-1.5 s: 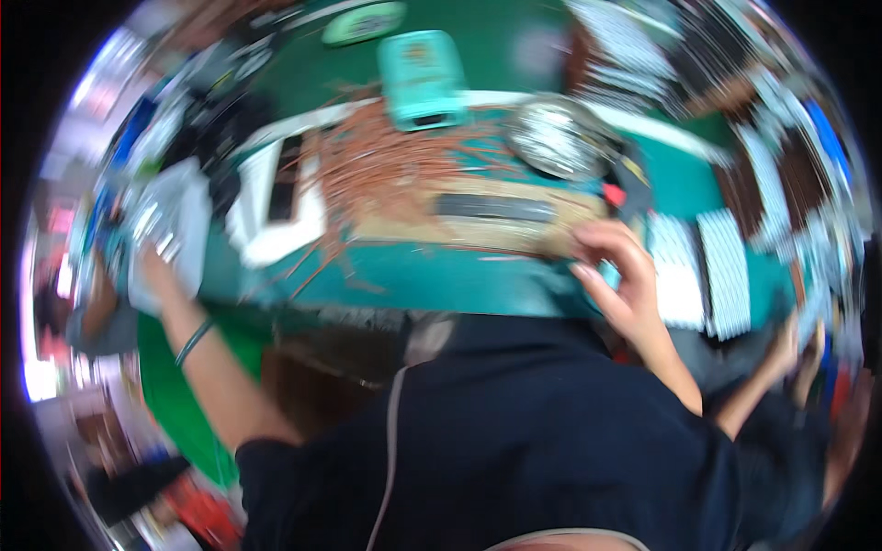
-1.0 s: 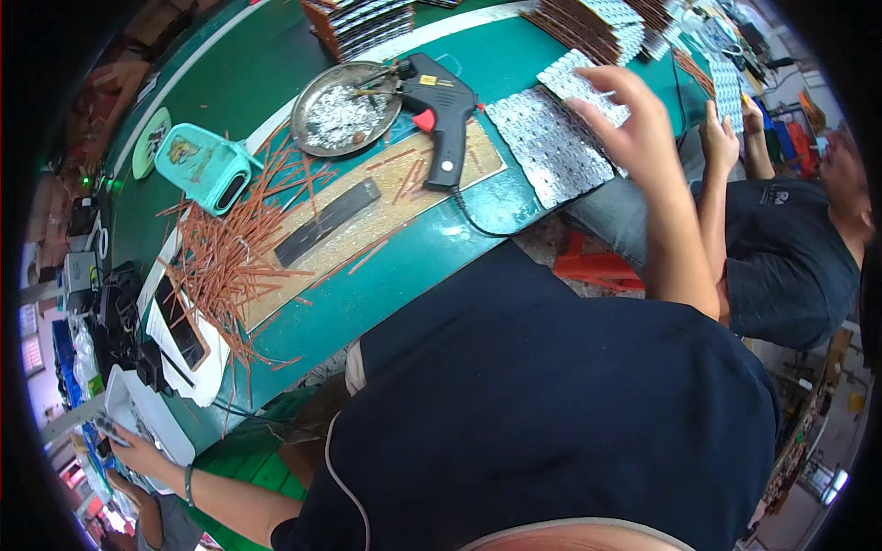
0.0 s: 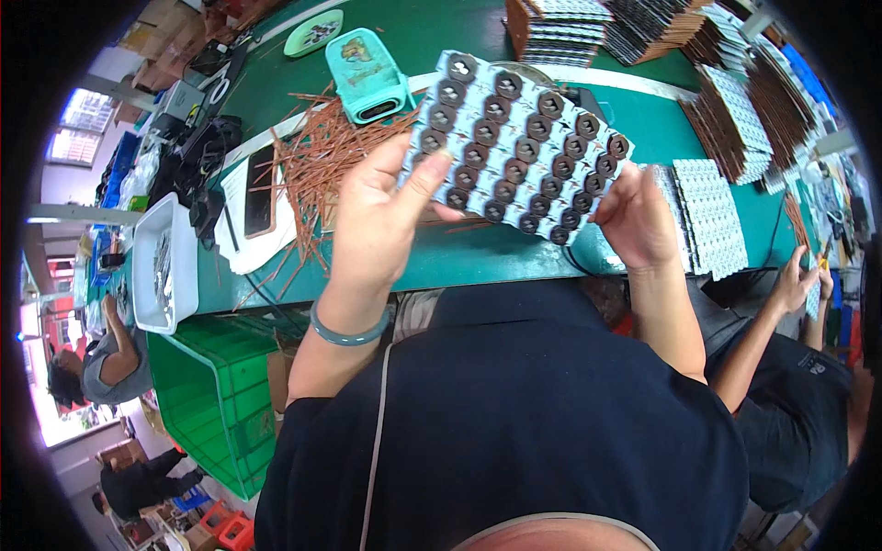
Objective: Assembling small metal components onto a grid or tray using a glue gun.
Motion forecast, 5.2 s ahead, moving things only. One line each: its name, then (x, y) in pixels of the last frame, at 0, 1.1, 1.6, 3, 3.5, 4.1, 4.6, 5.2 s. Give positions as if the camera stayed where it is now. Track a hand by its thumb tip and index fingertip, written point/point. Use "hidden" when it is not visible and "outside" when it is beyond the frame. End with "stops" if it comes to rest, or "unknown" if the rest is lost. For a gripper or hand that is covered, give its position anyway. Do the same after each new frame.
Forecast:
metal circuit panel with round components: (513, 149) (517, 186) (514, 180) (513, 185) (511, 186) (486, 196) (474, 197) (476, 210)
left hand: (441, 152)/(457, 136) (419, 172)/(436, 154) (409, 165)/(431, 143) (408, 166)/(428, 143) (410, 153)/(451, 145) (401, 145)/(436, 142) (427, 162)/(455, 152) (473, 185)/(480, 173)
right hand: (643, 164)/(575, 154) (618, 154)/(578, 142) (611, 146)/(569, 136) (602, 157)/(568, 144) (586, 164)/(563, 146) (542, 170)/(525, 156) (506, 171)/(497, 155) (498, 163)/(486, 172)

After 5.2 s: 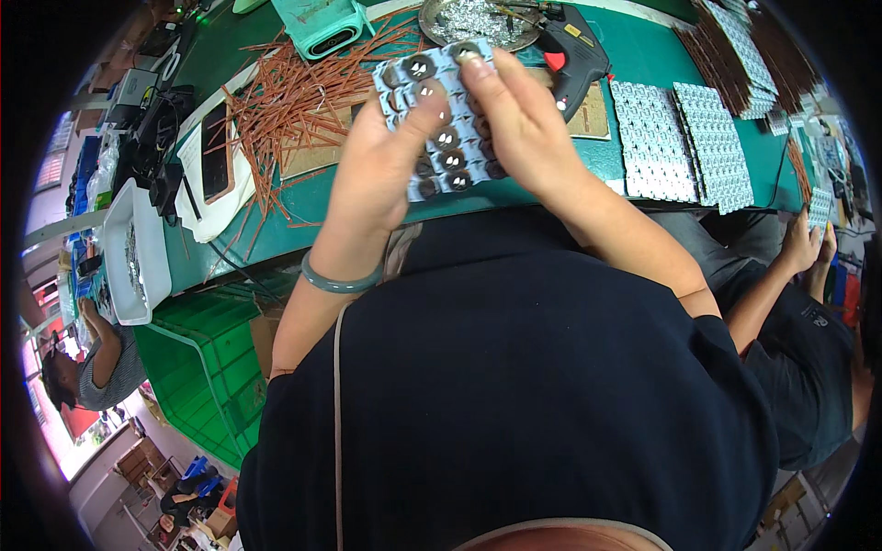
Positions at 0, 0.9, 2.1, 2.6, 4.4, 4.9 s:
metal circuit panel with round components: (444, 121) (463, 171) (435, 185) (433, 186) (446, 164) (450, 158)
left hand: (439, 94)/(448, 84) (451, 205)/(450, 162) (403, 207)/(405, 171) (404, 205)/(406, 172) (420, 132)/(483, 162) (423, 126)/(475, 149)
right hand: (468, 67)/(456, 83) (472, 193)/(465, 124) (477, 202)/(464, 162) (478, 197)/(464, 161) (492, 85)/(445, 111) (505, 82)/(466, 105)

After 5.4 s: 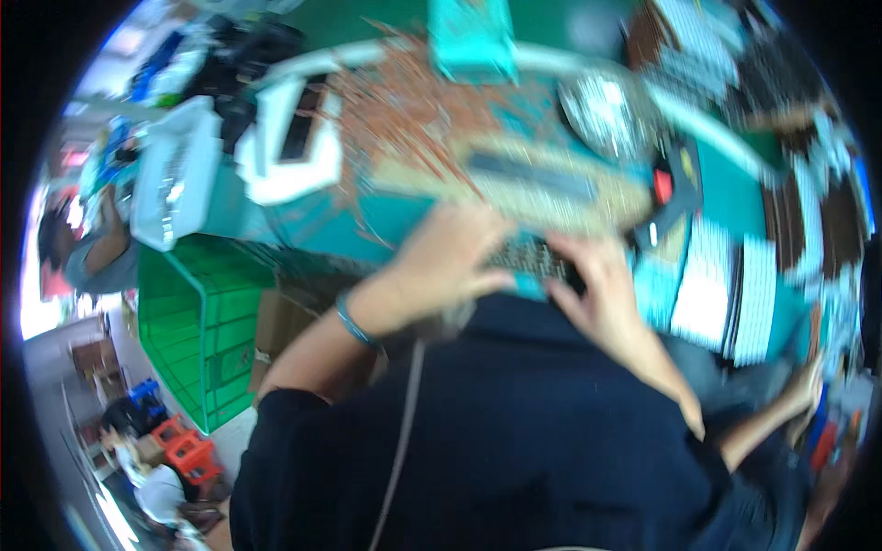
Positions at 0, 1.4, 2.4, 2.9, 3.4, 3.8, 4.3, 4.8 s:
metal circuit panel with round components: (526, 258) (535, 280) (543, 281) (575, 302) (570, 312) (550, 323) (405, 208) (126, 161)
left hand: (509, 284)/(511, 236) (487, 263)/(497, 221) (518, 280)/(521, 215) (523, 212)/(553, 251) (521, 204)/(566, 253) (521, 202)/(567, 247) (412, 155)/(472, 169) (134, 148)/(138, 154)
right hand: (556, 286)/(554, 241) (550, 277)/(554, 241) (553, 274)/(556, 239) (608, 210)/(570, 202) (604, 202)/(566, 213) (609, 202)/(567, 203) (596, 238)/(576, 210) (751, 272)/(764, 258)

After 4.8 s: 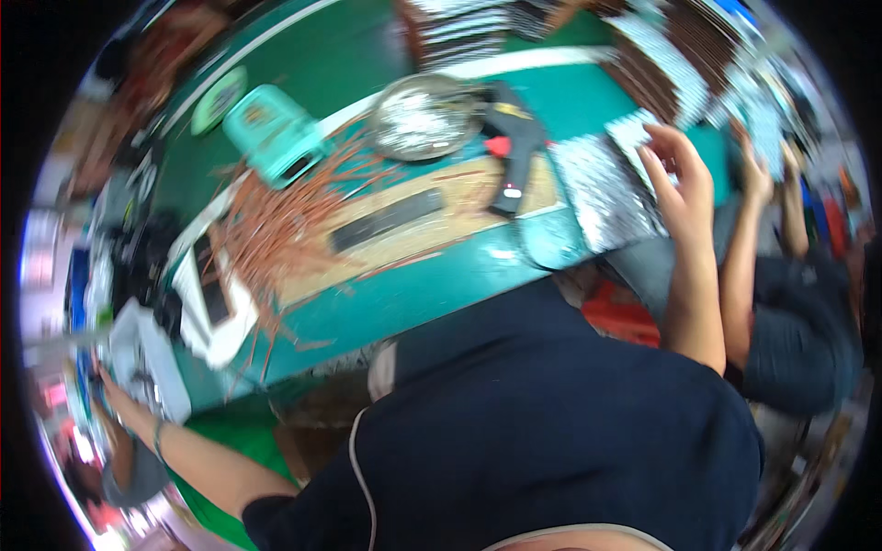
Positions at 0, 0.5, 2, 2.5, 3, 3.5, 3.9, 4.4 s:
metal circuit panel with round components: (101, 382) hidden (117, 400) (117, 400) (117, 400) (117, 400) hidden hidden
metal circuit panel with round components: (639, 149) (661, 158) (454, 221) (451, 233) (444, 237) (446, 245) (445, 229) (443, 224)
left hand: (100, 369)/(106, 371) (194, 260)/(212, 229) (335, 215)/(385, 187) (330, 214)/(393, 191) (334, 222)/(384, 196) (374, 297)/(378, 251) (384, 226)/(417, 223) (279, 224)/(369, 155)
right hand: (641, 153)/(647, 131) (650, 194)/(690, 147) (522, 171)/(490, 165) (523, 172)/(485, 170) (539, 157)/(482, 163) (536, 174)/(486, 182) (507, 171)/(462, 178) (487, 177)/(439, 190)

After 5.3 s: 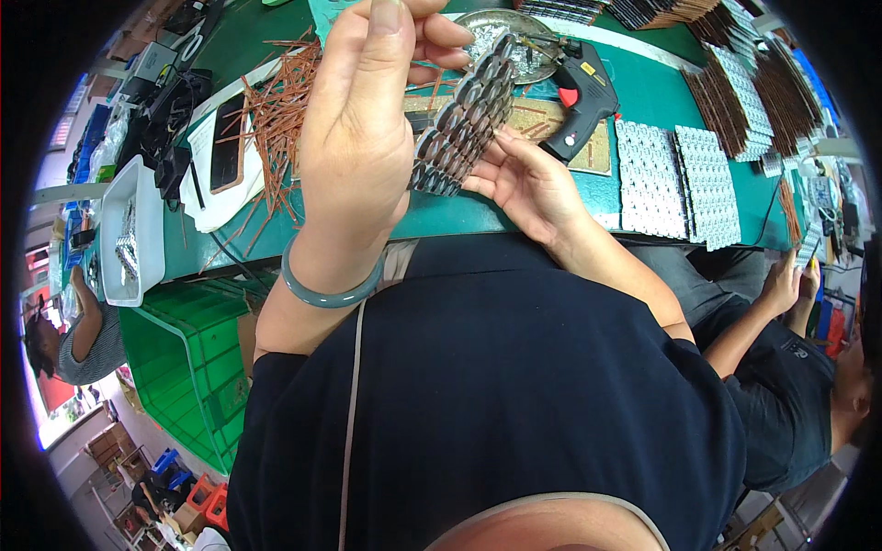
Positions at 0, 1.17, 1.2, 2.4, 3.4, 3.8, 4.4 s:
metal circuit panel with round components: (464, 118) (449, 123) (448, 121) (472, 112) (486, 120) (462, 120) (464, 146)
left hand: (370, 4)/(443, 1) outside outside (373, 65)/(391, 55) (409, 83)/(427, 76) (336, 72)/(396, 63) (343, 108)/(408, 112)
right hand: (502, 133)/(471, 121) (500, 161)/(475, 128) (502, 160)/(477, 128) (565, 135)/(530, 57) (559, 123)/(529, 68) (555, 134)/(530, 92) (515, 130)/(494, 112)

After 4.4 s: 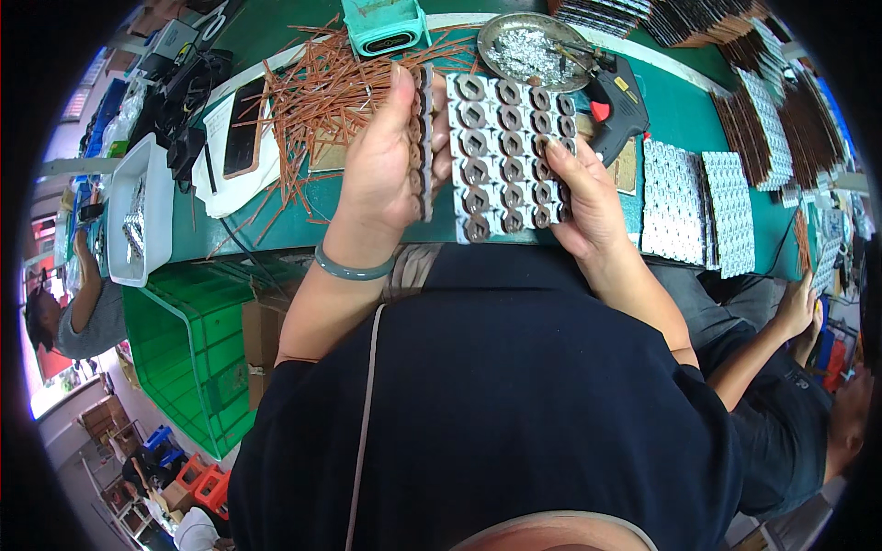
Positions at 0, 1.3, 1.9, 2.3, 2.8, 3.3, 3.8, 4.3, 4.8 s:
metal circuit panel with round components: (499, 154) (486, 158) (483, 163) (461, 158) (501, 190) (411, 159) (485, 206) (456, 204) (477, 199)
left hand: (376, 102)/(447, 114) (421, 101)/(454, 99) (502, 151)/(497, 124) (450, 121)/(460, 118) (496, 214)/(501, 171) (434, 191)/(425, 151) (473, 224)/(488, 178) (438, 223)/(434, 176) (442, 220)/(443, 177)
right hand: (549, 142)/(528, 120) (528, 138)/(505, 123) (513, 139)/(495, 151) (506, 153)/(484, 156) (519, 206)/(518, 163) (544, 213)/(550, 195) (509, 205)/(516, 196) (497, 216)/(487, 187) (509, 222)/(503, 177)

